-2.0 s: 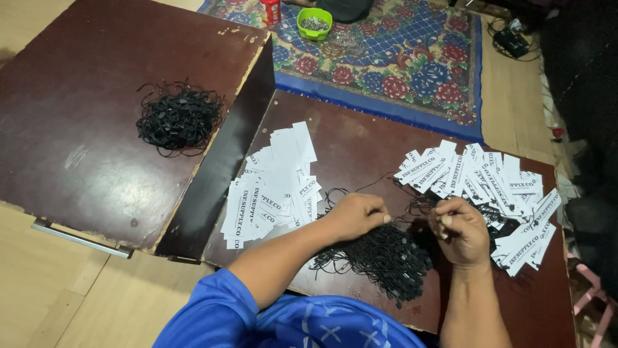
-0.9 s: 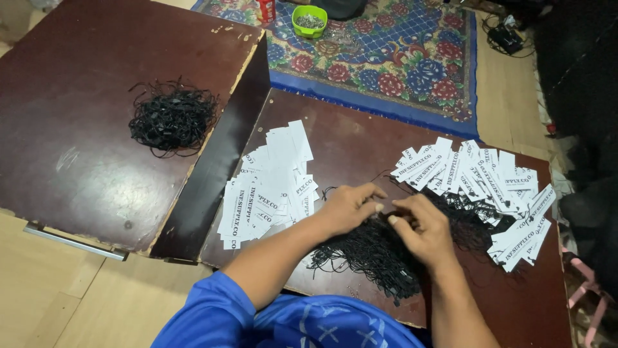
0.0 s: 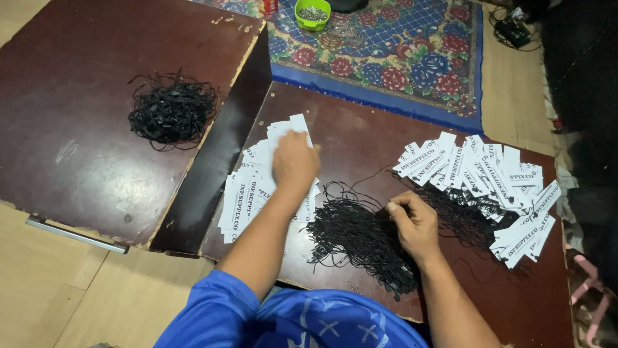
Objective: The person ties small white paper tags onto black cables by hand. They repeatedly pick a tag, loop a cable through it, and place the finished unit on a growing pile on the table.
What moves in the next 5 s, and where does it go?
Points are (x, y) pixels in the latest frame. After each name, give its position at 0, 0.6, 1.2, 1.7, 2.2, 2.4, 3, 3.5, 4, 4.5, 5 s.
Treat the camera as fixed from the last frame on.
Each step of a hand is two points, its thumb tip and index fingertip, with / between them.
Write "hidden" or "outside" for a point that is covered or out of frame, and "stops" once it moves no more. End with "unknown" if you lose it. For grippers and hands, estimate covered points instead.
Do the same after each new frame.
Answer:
white paper tag: hidden (272, 127) (274, 116) (293, 122) (300, 130) (307, 151) (359, 205) (368, 217) (371, 213) (363, 222) (361, 224)
left hand: (316, 149)/(305, 139) (277, 137)/(259, 128) (278, 128)/(273, 134) (305, 134)/(291, 126) (308, 136)/(299, 136) (302, 128)/(315, 135) (370, 182)/(378, 185) (381, 199)/(390, 193) (387, 200)/(394, 190) (379, 199)/(381, 202) (379, 198)/(379, 204)

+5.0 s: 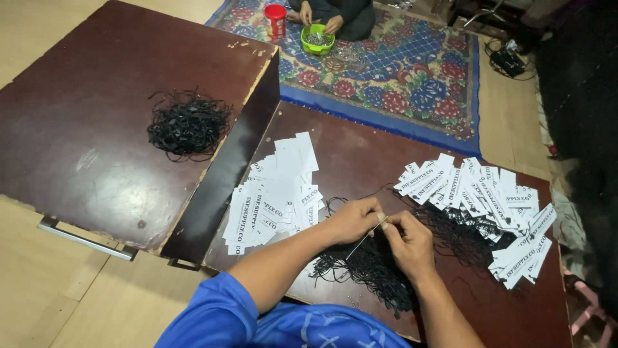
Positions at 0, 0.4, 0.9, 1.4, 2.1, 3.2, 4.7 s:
white paper tag: (363, 240) (366, 239) (371, 240) (380, 220) (388, 208) (406, 196) (455, 183)
thin black cable: (381, 221) (381, 216) (384, 218) (376, 207) (379, 216) (385, 211) (425, 217)
left hand: (381, 215)/(381, 221) (378, 213)/(378, 219) (380, 212)/(380, 219) (374, 200)/(375, 206) (370, 210)/(374, 202) (368, 203)/(361, 205) (363, 198)/(359, 201)
right hand: (385, 222)/(384, 224) (381, 228)/(382, 214) (383, 227)/(387, 218) (386, 225)/(387, 226) (391, 219)/(394, 223) (405, 213)/(406, 215) (440, 207)/(439, 209)

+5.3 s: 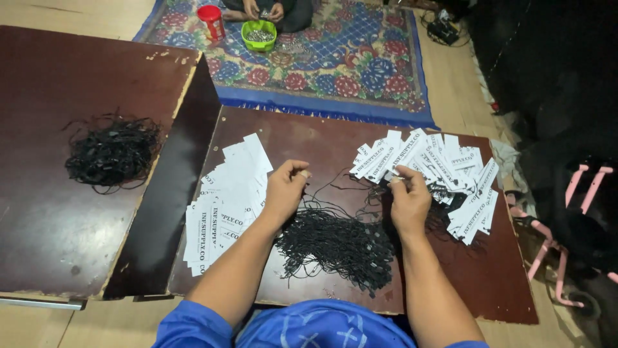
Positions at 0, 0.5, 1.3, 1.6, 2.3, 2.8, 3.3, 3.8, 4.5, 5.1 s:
white paper tag: (407, 155) (388, 160) stops
left hand: (303, 176)/(308, 167) (310, 179)/(314, 173) (313, 182)/(319, 177) (321, 189)/(324, 184) (320, 195)/(319, 192) (312, 186)/(317, 182) (324, 195)/(327, 190) (344, 214)/(344, 210) (352, 220)/(355, 200) (344, 214)/(345, 214)
right hand: (397, 180)/(400, 168) (388, 181)/(394, 166) (348, 211)/(345, 208) (343, 219)/(352, 218) (378, 203)/(375, 200) (363, 215)/(364, 212) (366, 219)/(371, 216) (366, 216)/(370, 212) (364, 213)/(360, 213) (398, 197)/(394, 193)

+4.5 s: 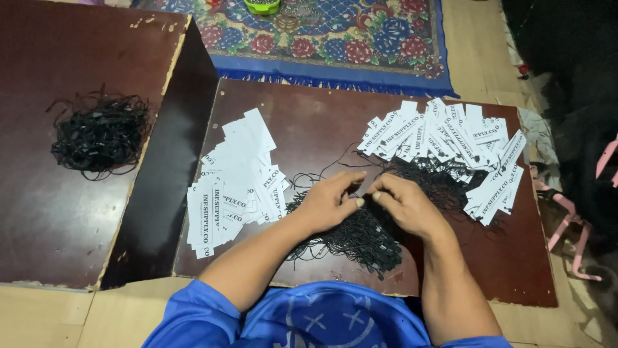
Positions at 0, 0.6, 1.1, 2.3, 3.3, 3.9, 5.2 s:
thin black cable: (366, 196) (378, 183) (385, 185) (354, 192) stops
left hand: (361, 200)/(365, 180) (353, 194)/(354, 194) (341, 186)/(343, 186) (355, 190)/(354, 189) (334, 174)/(339, 168) (248, 143)/(227, 141) (257, 132)/(242, 119)
right hand: (374, 193)/(370, 193) (412, 175)/(408, 171) (463, 186)/(460, 181) (352, 196)/(355, 196) (359, 187)/(359, 192) stops

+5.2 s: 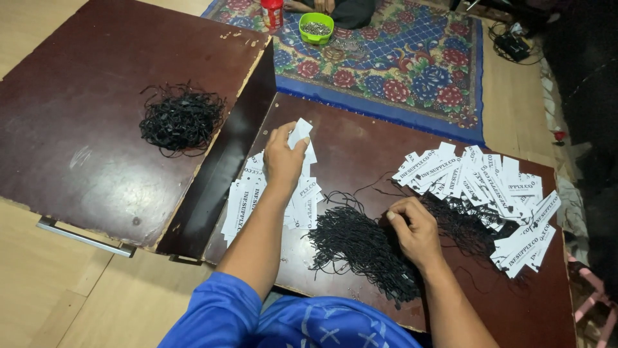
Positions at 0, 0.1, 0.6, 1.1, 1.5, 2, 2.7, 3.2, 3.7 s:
white paper tag: (299, 133) (299, 133) (307, 140) (312, 144) (315, 148) (357, 193) (375, 212) (377, 220) (376, 229)
left hand: (306, 142)/(296, 128) (308, 144)/(297, 129) (303, 145)/(301, 144) (293, 146)/(292, 148) (316, 149)/(321, 141) (367, 185)/(373, 169) (382, 199)/(389, 197) (388, 205)/(397, 202) (393, 214)/(392, 210)

